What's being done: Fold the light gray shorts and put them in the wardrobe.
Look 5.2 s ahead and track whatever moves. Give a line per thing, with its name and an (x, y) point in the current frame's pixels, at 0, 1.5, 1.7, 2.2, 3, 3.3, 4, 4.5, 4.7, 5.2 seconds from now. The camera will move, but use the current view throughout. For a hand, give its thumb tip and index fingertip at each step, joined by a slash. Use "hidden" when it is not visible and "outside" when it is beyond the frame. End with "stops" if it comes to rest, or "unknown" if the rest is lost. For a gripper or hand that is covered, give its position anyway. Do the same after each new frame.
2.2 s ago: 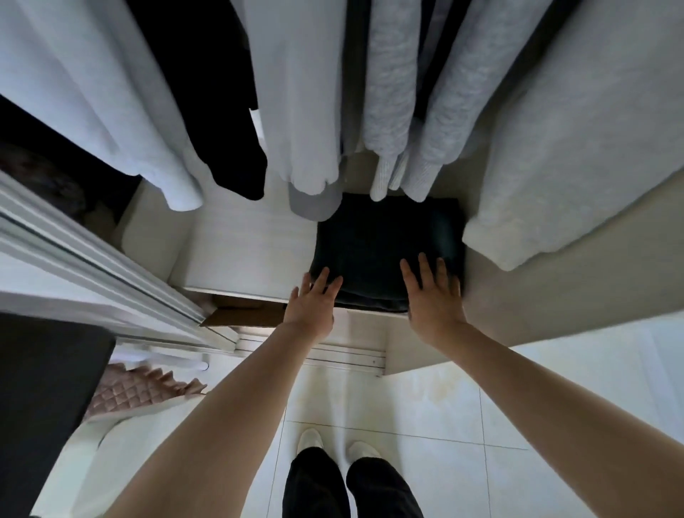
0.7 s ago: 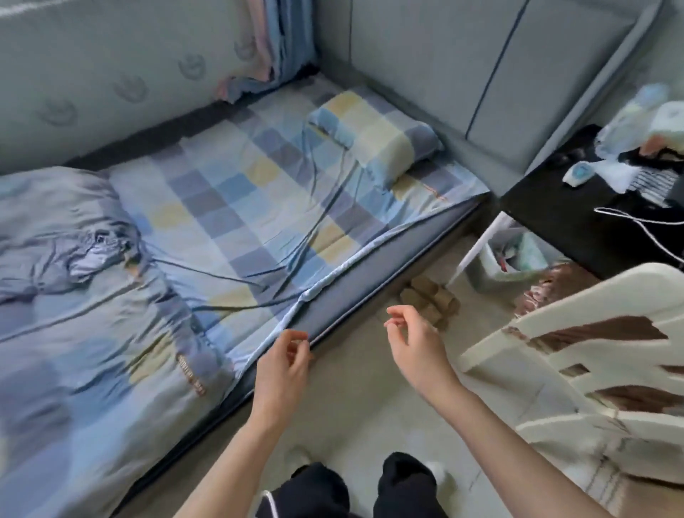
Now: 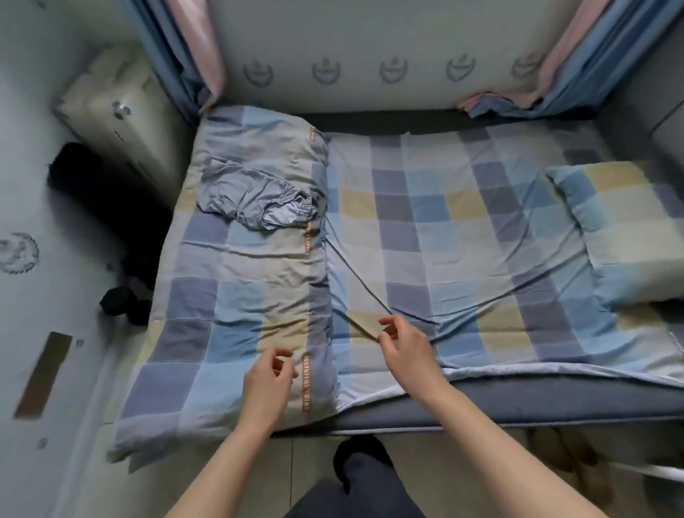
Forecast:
light gray shorts: (256, 198) (257, 198) (263, 206) (276, 253) (300, 349) (332, 324) (286, 248) (309, 277) (310, 280) (356, 282)
left hand: (289, 359)/(294, 358) (269, 228)/(267, 229) (281, 246)/(274, 239) (283, 314)/(286, 293) (311, 295)/(330, 257) (307, 238)/(324, 237) (203, 152)/(247, 139) (168, 213)/(174, 218) (182, 222)/(171, 231) (322, 217)/(329, 201)
right hand: (383, 333)/(378, 325) (297, 221)/(297, 218) (302, 235)/(298, 235) (329, 301)/(321, 301) (301, 282)/(286, 286) (340, 265)/(334, 262) (422, 308)/(439, 285) (453, 246)/(438, 251) (423, 251)/(431, 262) (430, 209)/(441, 244)

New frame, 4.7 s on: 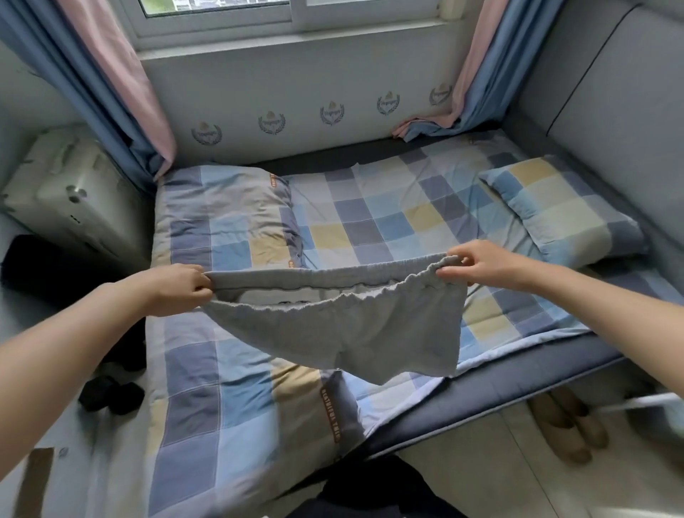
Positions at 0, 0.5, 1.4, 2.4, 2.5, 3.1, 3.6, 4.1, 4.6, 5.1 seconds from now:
light gray shorts: (353, 318) (405, 311) (573, 291) (506, 270) (501, 263) (508, 277) (515, 316) (450, 341) (419, 301) (418, 303)
left hand: (211, 294)/(200, 304) (350, 262)/(347, 247) (580, 230)/(598, 227) (395, 268)/(403, 260) (404, 256)/(400, 254) (422, 286)/(413, 286) (410, 279)/(403, 265) (374, 306)/(372, 304) (355, 254)/(346, 245) (441, 334)/(437, 334)
right hand: (438, 272)/(445, 279) (445, 239)/(460, 264) (625, 360)/(587, 351) (609, 220)/(605, 216) (603, 209)/(595, 208) (589, 227)/(582, 225) (556, 237)/(552, 236) (479, 274)/(475, 274) (455, 226)/(455, 222) (440, 311)/(423, 307)

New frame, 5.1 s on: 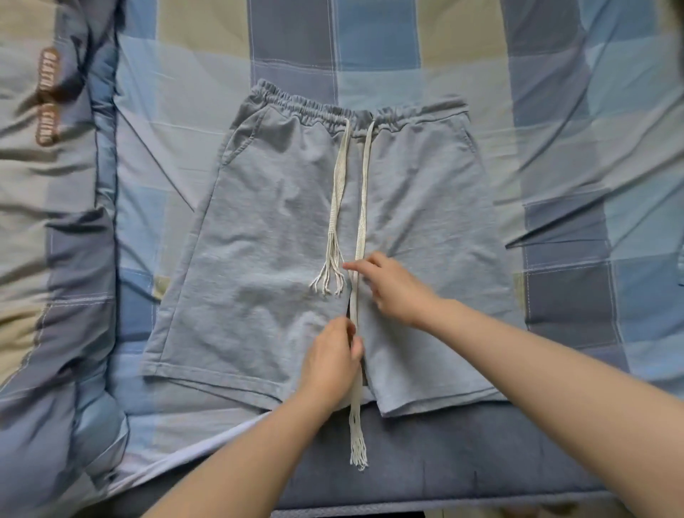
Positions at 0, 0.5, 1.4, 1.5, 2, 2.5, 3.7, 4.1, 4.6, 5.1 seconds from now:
light gray shorts: (337, 251) (348, 255) (350, 247) (351, 246) (346, 253) (346, 248) (260, 266) (263, 257) (267, 247) (322, 295)
left hand: (357, 336)/(351, 332) (314, 355)/(308, 369) (361, 276)/(365, 239) (357, 288)/(367, 251) (384, 333)/(378, 294) (446, 335)/(458, 334) (153, 349)/(148, 354) (164, 337)/(148, 343) (160, 335)/(162, 344) (245, 422)/(256, 422)
right hand: (380, 286)/(345, 262) (387, 298)/(364, 282) (381, 327)/(367, 299) (423, 318)/(412, 299) (494, 346)/(496, 340) (496, 253)/(488, 255) (247, 92)/(252, 103) (311, 193)/(315, 188) (290, 338)/(294, 323) (409, 373)/(415, 355)

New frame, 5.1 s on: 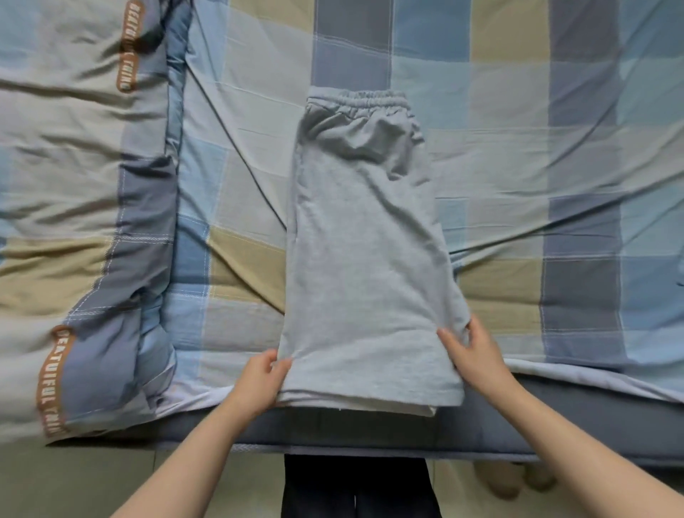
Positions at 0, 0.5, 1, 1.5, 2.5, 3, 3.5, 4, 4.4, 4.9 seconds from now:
light gray shorts: (366, 256) (364, 267) (360, 254) (361, 254) (349, 248) (347, 250) (350, 249) (351, 250) (362, 212) (363, 296)
left hand: (285, 363)/(294, 364) (306, 223)/(298, 222) (306, 101)/(309, 86) (379, 317)/(399, 292) (378, 362)/(374, 355) (404, 373)/(375, 360) (322, 387)/(331, 383) (295, 334)/(323, 315) (317, 282)/(314, 294) (305, 374)/(300, 387)
right hand: (439, 331)/(445, 317) (437, 285)/(442, 296) (425, 298)/(425, 295) (434, 309)/(445, 312) (412, 319)/(396, 316) (411, 326)/(373, 321) (405, 339)/(380, 328) (392, 334)/(369, 320) (413, 265)/(409, 274) (424, 346)/(438, 362)

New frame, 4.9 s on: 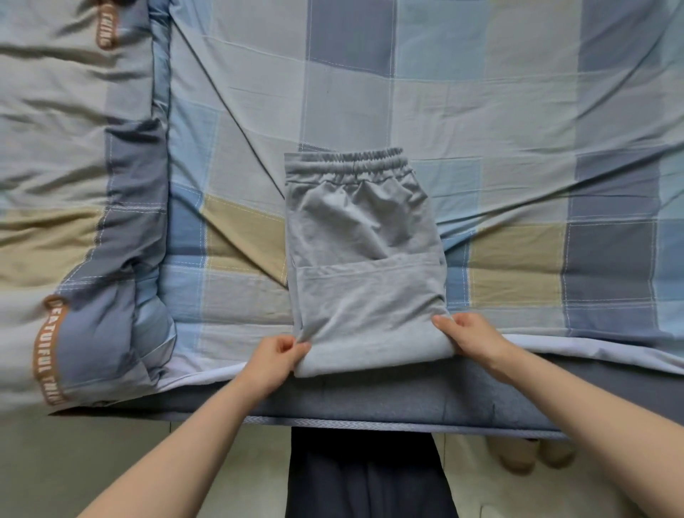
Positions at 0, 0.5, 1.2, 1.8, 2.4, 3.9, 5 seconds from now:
light gray shorts: (366, 265) (364, 264) (366, 291) (357, 264) (351, 271) hidden hidden
left hand: (306, 346)/(300, 359) (291, 331)/(343, 318) (303, 324)/(320, 318) (285, 267)/(290, 279) (312, 269)/(286, 244) unknown
right hand: (432, 317)/(446, 334) (437, 312)/(400, 306) (436, 313)/(417, 312) (428, 264)/(421, 271) (399, 264)/(428, 238) unknown

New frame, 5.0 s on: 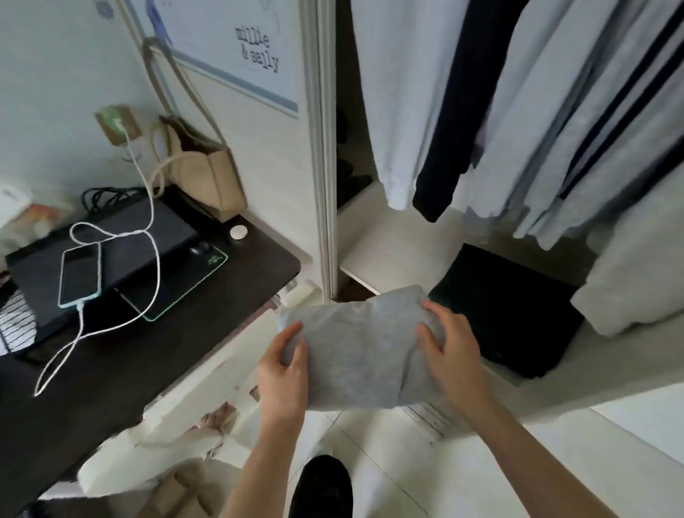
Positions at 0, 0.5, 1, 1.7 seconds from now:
light gray shorts: (361, 350) (443, 329) (509, 285) (505, 295)
left hand: (301, 342)/(304, 321) (404, 299)/(412, 284) (477, 274)/(465, 269) (458, 291)/(466, 265)
right hand: (419, 324)/(422, 302) (501, 341)/(514, 328) (559, 305)/(580, 293) (541, 328)/(570, 306)

